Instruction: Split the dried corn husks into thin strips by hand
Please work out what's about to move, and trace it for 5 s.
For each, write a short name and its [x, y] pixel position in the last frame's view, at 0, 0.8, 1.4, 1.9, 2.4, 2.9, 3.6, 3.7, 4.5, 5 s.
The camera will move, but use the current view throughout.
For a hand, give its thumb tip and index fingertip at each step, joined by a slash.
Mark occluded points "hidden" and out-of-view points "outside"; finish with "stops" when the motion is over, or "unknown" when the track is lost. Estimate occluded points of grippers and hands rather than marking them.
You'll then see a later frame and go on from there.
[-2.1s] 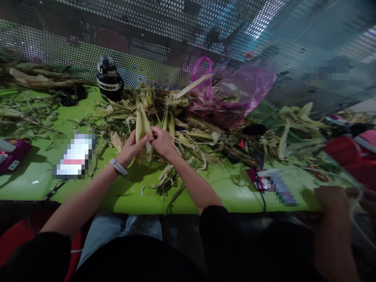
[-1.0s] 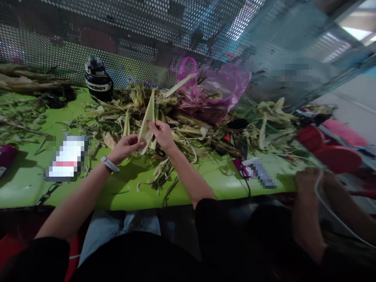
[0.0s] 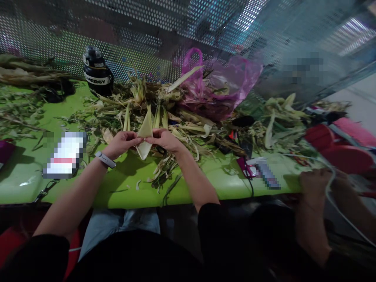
pale corn husk: [146, 133] [144, 137] [141, 136] [140, 133] [166, 127] [148, 139] [147, 142] [147, 142] [145, 140] [143, 137]
narrow corn husk piece: hidden hidden hidden hidden [133, 145] [136, 160] stops
left hand: [145, 141]/[140, 144] [144, 144]/[135, 148] [141, 141]/[138, 145] [131, 135]/[131, 137] [136, 147]/[131, 147] [143, 142]/[132, 143] [145, 148]/[140, 151] [145, 149]/[140, 152] [143, 147]/[138, 149] [140, 144]/[134, 147]
right hand: [144, 142]/[145, 140] [143, 144]/[148, 145] [145, 140]/[146, 141] [151, 136]/[148, 135] [161, 133]/[163, 132] [140, 143]/[149, 145] [141, 148]/[146, 147] [141, 150]/[146, 149] [144, 146]/[148, 148] [143, 145]/[145, 147]

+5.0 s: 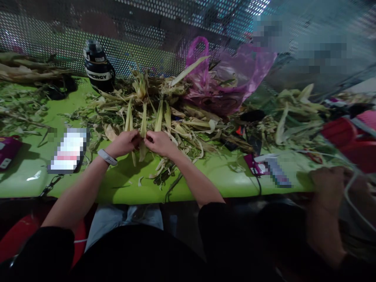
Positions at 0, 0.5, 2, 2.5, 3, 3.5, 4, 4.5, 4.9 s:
pale corn husk: [143, 133] [144, 137] [200, 111] [146, 139] [150, 155] stops
narrow corn husk piece: [134, 155] [134, 155] [134, 155] [134, 155] [133, 144] [138, 138] [140, 138] [142, 133] [138, 136]
thin corn husk strip: hidden hidden [108, 112] [142, 137] [148, 143] hidden hidden hidden hidden
left hand: [141, 141]/[136, 143] [141, 145]/[138, 148] [118, 118]/[120, 121] [148, 149]/[145, 153] [136, 143]/[128, 147] [138, 138]/[134, 139] [146, 138]/[137, 142] [141, 135]/[138, 136] [140, 128]/[137, 131]
right hand: [145, 141]/[147, 143] [146, 144]/[149, 147] [192, 114]/[192, 118] [144, 147]/[148, 140] [152, 140]/[156, 138] [137, 144]/[144, 141] [139, 145]/[143, 142] [141, 138]/[145, 137] [138, 143]/[142, 145]

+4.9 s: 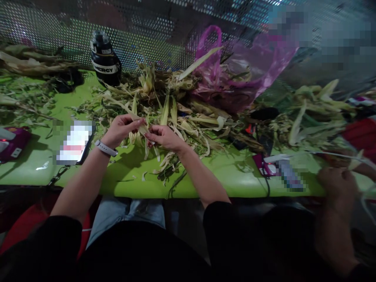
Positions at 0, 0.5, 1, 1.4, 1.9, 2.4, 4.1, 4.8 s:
narrow corn husk piece: [143, 129] [150, 118] [146, 147] stops
broad yellowish corn husk: [134, 107] [134, 107] [129, 112] [133, 107] [139, 106] [136, 106] [137, 99] [139, 98]
left hand: [145, 121]/[142, 125] [134, 129]/[128, 131] [128, 128]/[128, 128] [132, 125]/[127, 121] [135, 125]/[132, 121] [134, 123]/[130, 118] [135, 118]/[131, 116] [136, 115]/[132, 114]
right hand: [143, 137]/[147, 139] [152, 126]/[157, 135] [132, 135]/[131, 131] [137, 130]/[137, 130] [138, 127]/[140, 129] [138, 127]/[143, 124] [142, 122]/[143, 117] [144, 117]/[143, 118]

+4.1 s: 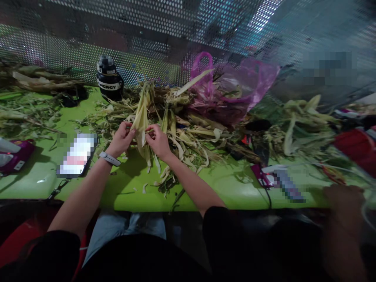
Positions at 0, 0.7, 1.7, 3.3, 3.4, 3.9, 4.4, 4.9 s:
broad yellowish corn husk: [141, 117] [141, 116] [140, 116] hidden [130, 112] [133, 112] [144, 114] [128, 106]
right hand: [144, 134]/[145, 130] [146, 130]/[144, 131] [145, 131]/[147, 132] [154, 126]/[156, 127] [155, 127]/[158, 126] [142, 136]/[145, 133] [148, 132]/[155, 138] [156, 132]/[159, 134]

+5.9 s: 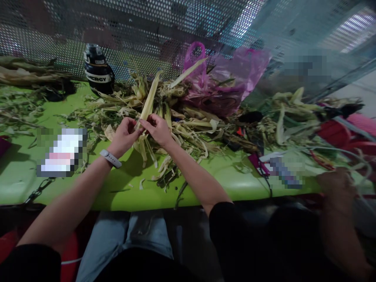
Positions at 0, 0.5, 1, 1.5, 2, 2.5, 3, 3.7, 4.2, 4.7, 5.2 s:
broad yellowish corn husk: [149, 102] [148, 97] [151, 101] [150, 99] [130, 98] [156, 109] [153, 107] [135, 104] [136, 105] stops
left hand: [145, 128]/[136, 127] [144, 125]/[139, 128] [140, 125]/[139, 120] [144, 129]/[139, 118] [126, 113]/[118, 112] [138, 120]/[136, 127] [139, 121]/[138, 123] [139, 124]/[134, 127] [141, 125]/[138, 127] [141, 128]/[137, 130] [139, 129]/[139, 132]
right hand: [140, 119]/[144, 123] [141, 118]/[145, 124] [146, 115]/[145, 120] [144, 117]/[148, 122] [171, 98]/[164, 111] [140, 117]/[146, 124] [150, 114]/[146, 119] [164, 109]/[169, 112] [139, 123]/[148, 130] [138, 126]/[146, 129] [137, 128]/[145, 129]

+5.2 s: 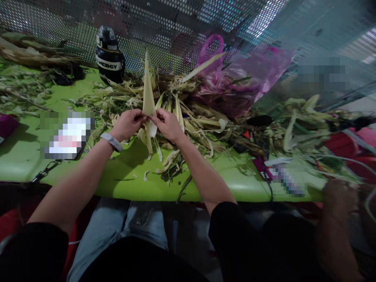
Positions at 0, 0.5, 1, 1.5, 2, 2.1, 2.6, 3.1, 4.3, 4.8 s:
narrow corn husk piece: [149, 143] [149, 143] [149, 143] [149, 143] [149, 143] [149, 143] [151, 147] [153, 145] [217, 60] [155, 92]
broad yellowish corn husk: [149, 96] [150, 96] [144, 99] [140, 99] [114, 80] [121, 99] [147, 122] [143, 115] [147, 93] [147, 100]
pale corn husk strip: hidden hidden hidden hidden [205, 103] [191, 117] stops
left hand: [148, 119]/[148, 123] [149, 121]/[147, 123] [146, 120]/[144, 124] [140, 120]/[139, 123] [117, 107]/[117, 111] [128, 111]/[127, 115] [151, 140]/[147, 140] [147, 129]/[142, 130] [151, 112]/[149, 116] [155, 121]/[151, 124]
right hand: [147, 117]/[154, 120] [147, 117]/[152, 119] [149, 118]/[151, 120] [151, 119]/[151, 119] [201, 110]/[202, 112] [193, 114]/[197, 115] [151, 144]/[155, 143] [154, 143]/[156, 142] [175, 133]/[170, 129] [159, 125]/[157, 124]

